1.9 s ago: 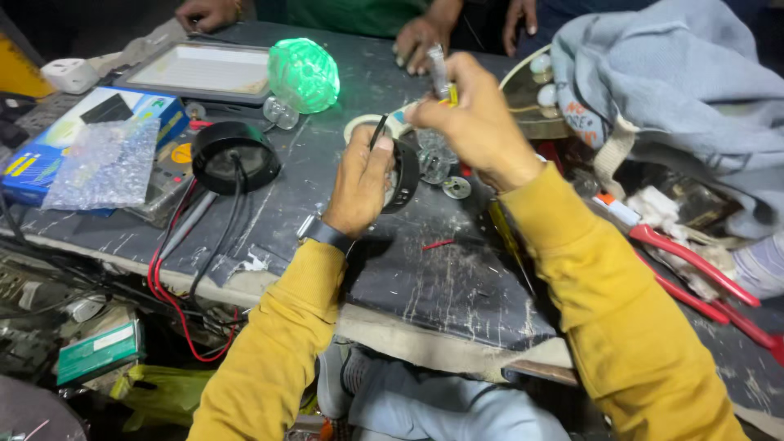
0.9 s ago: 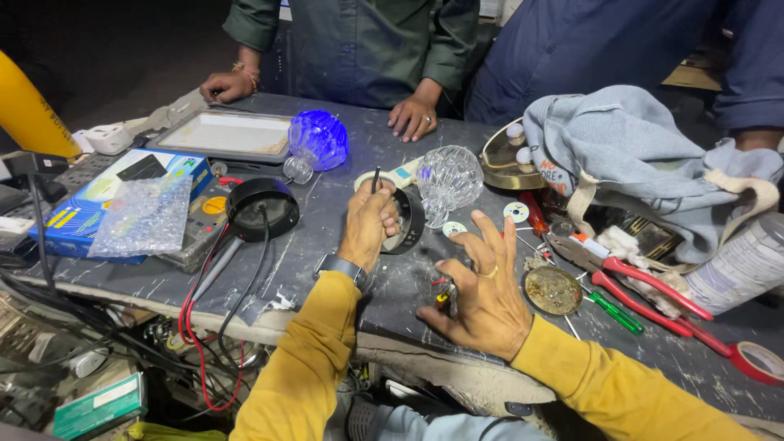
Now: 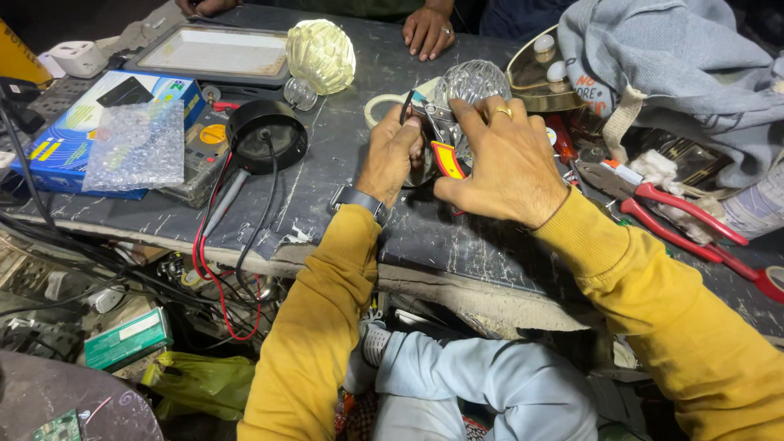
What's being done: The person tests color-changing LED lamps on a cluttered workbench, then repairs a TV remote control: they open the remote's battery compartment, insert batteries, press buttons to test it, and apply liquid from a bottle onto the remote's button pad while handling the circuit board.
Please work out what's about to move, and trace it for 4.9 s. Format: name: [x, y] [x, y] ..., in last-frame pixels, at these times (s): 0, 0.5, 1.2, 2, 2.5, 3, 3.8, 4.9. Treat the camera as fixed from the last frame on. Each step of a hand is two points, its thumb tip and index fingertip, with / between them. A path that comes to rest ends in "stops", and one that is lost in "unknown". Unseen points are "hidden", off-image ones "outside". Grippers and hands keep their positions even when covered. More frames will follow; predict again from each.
red and yellow wire stripper: [443, 147] [439, 145] [451, 151] [458, 152] [467, 150] [454, 156] [451, 153] [477, 37]
black round lamp base: [420, 157] [423, 160] [434, 176] [435, 162] [439, 155] [433, 161] hidden [419, 150]
left hand: [424, 109]/[435, 105] [422, 119]/[438, 105] [427, 125]/[430, 119] [427, 129]/[432, 118] [428, 125]/[437, 123] [424, 132]/[431, 114] [424, 129]/[435, 117] [418, 127]/[411, 105]
right hand: [444, 189]/[459, 100] [441, 185]/[455, 100] [454, 194]/[461, 103] [461, 185]/[469, 122] [467, 189]/[478, 105] [459, 192]/[455, 115] [458, 192]/[454, 111] [479, 139]/outside

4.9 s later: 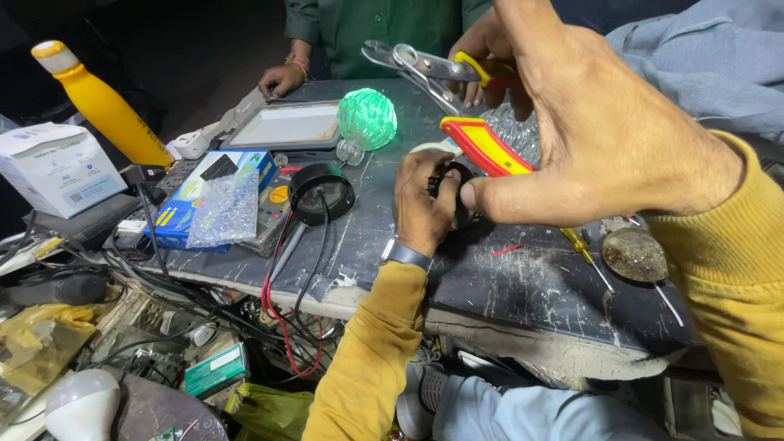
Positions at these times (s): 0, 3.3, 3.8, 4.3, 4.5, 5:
red and yellow wire stripper: [466, 108] [710, 187] stops
black round lamp base: [456, 194] [455, 193] [435, 169] [402, 155] [402, 155] [380, 151]
clear ribbed glass lamp globe: [512, 132] [512, 132] [512, 132] [487, 140] [473, 145] [473, 143]
left hand: [453, 173]/[446, 154] [459, 195]/[447, 192] [438, 156]/[439, 155] [413, 152]/[414, 142] [422, 151]/[414, 137] [390, 144]/[389, 128]

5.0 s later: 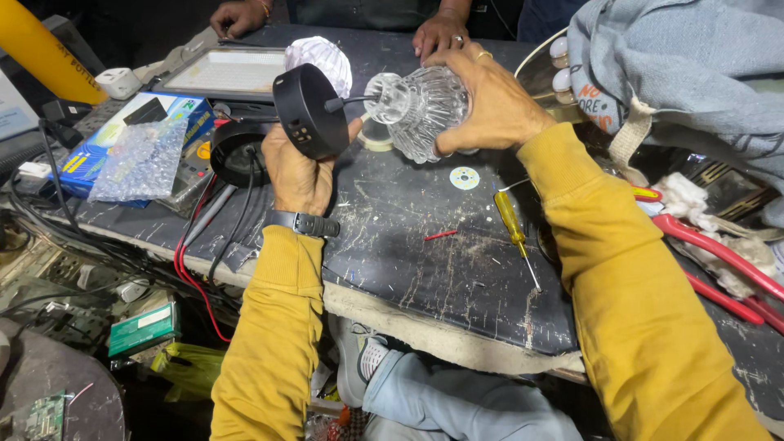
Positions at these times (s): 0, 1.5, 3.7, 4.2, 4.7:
black round lamp base: [311, 111] [331, 131] [347, 114] stops
clear ribbed glass lamp globe: [425, 113] [439, 161] [372, 176] [368, 171] [368, 181]
left hand: [324, 105]/[323, 85] [297, 87]/[343, 94] [343, 119]/[341, 107] [339, 117]/[341, 108] [333, 100]/[348, 111]
right hand: [434, 148]/[425, 59] [425, 131]/[461, 149] [354, 118]/[381, 105] [395, 194]/[370, 115] [331, 195]/[380, 129]

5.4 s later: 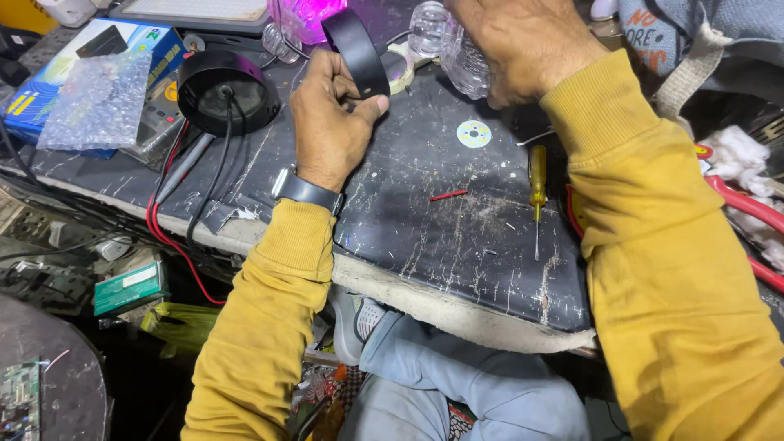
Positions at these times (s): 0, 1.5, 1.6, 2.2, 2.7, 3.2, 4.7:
black round lamp base: [356, 55] hidden hidden [356, 82] stops
clear ribbed glass lamp globe: [463, 51] hidden hidden hidden hidden [469, 27] [469, 27]
glossy black remote with colored buttons: hidden [537, 327] [537, 327] [510, 327] [577, 367] [524, 148] [478, 79]
left hand: [386, 99]/[354, 77] [315, 257]/[314, 253] [343, 288]/[343, 282] [413, 383]/[417, 377] [395, 362]/[397, 356] [509, 96]/[531, 78] [481, 118]/[477, 68]
right hand: [501, 95]/[452, 3] [625, 407]/[621, 402] [572, 362]/[579, 353] [495, 237]/[505, 232] [570, 366]/[572, 356] [573, 62]/[595, 59] [490, 169]/[471, 130]

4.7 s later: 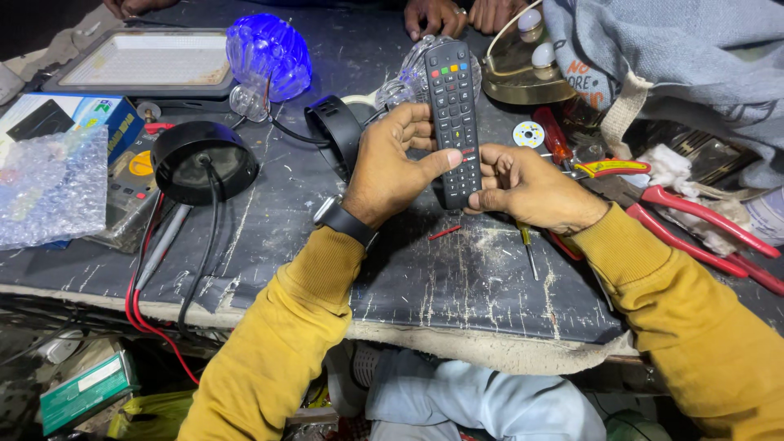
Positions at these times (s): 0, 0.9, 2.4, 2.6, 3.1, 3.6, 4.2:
glossy black remote with colored buttons: [453, 125] [468, 127] [408, 110] [421, 110] [461, 131] [460, 129] [419, 98]
left hand: [458, 157]/[447, 114] [446, 145]/[442, 108] [406, 117]/[399, 76] [381, 98]/[405, 78] [458, 154]/[458, 110] [468, 156]/[462, 110] [361, 87]/[393, 80]
right hand: [471, 201]/[448, 168] [474, 170]/[452, 163] [502, 137]/[487, 122] [519, 122]/[523, 97] [504, 129]/[516, 112] [500, 131]/[512, 136] [493, 161]/[504, 143]

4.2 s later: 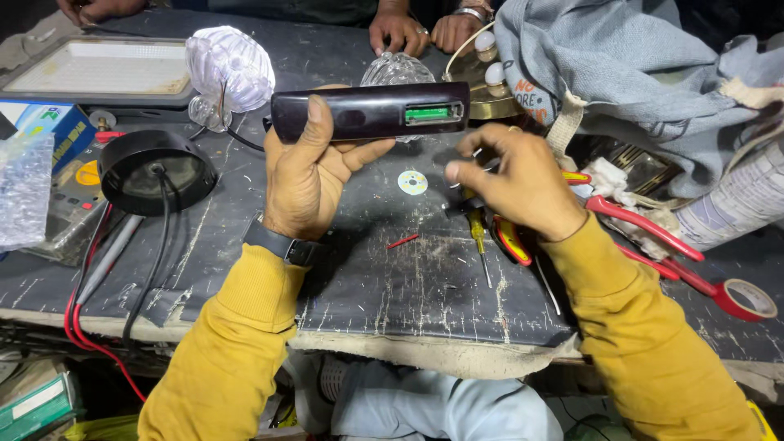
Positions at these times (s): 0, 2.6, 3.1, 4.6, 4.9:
glossy black remote with colored buttons: [370, 111] [398, 223] hidden [367, 212] [367, 212]
matte black remote: hidden outside [500, 179] [519, 185] [518, 186]
left hand: [311, 99]/[348, 94] [412, 194]/[410, 179] [476, 187]/[463, 133] [485, 184]/[475, 148] [508, 192]/[492, 136]
right hand: [448, 172]/[459, 156] outside [495, 239]/[499, 186] [541, 207]/[516, 184] [540, 209]/[513, 187]

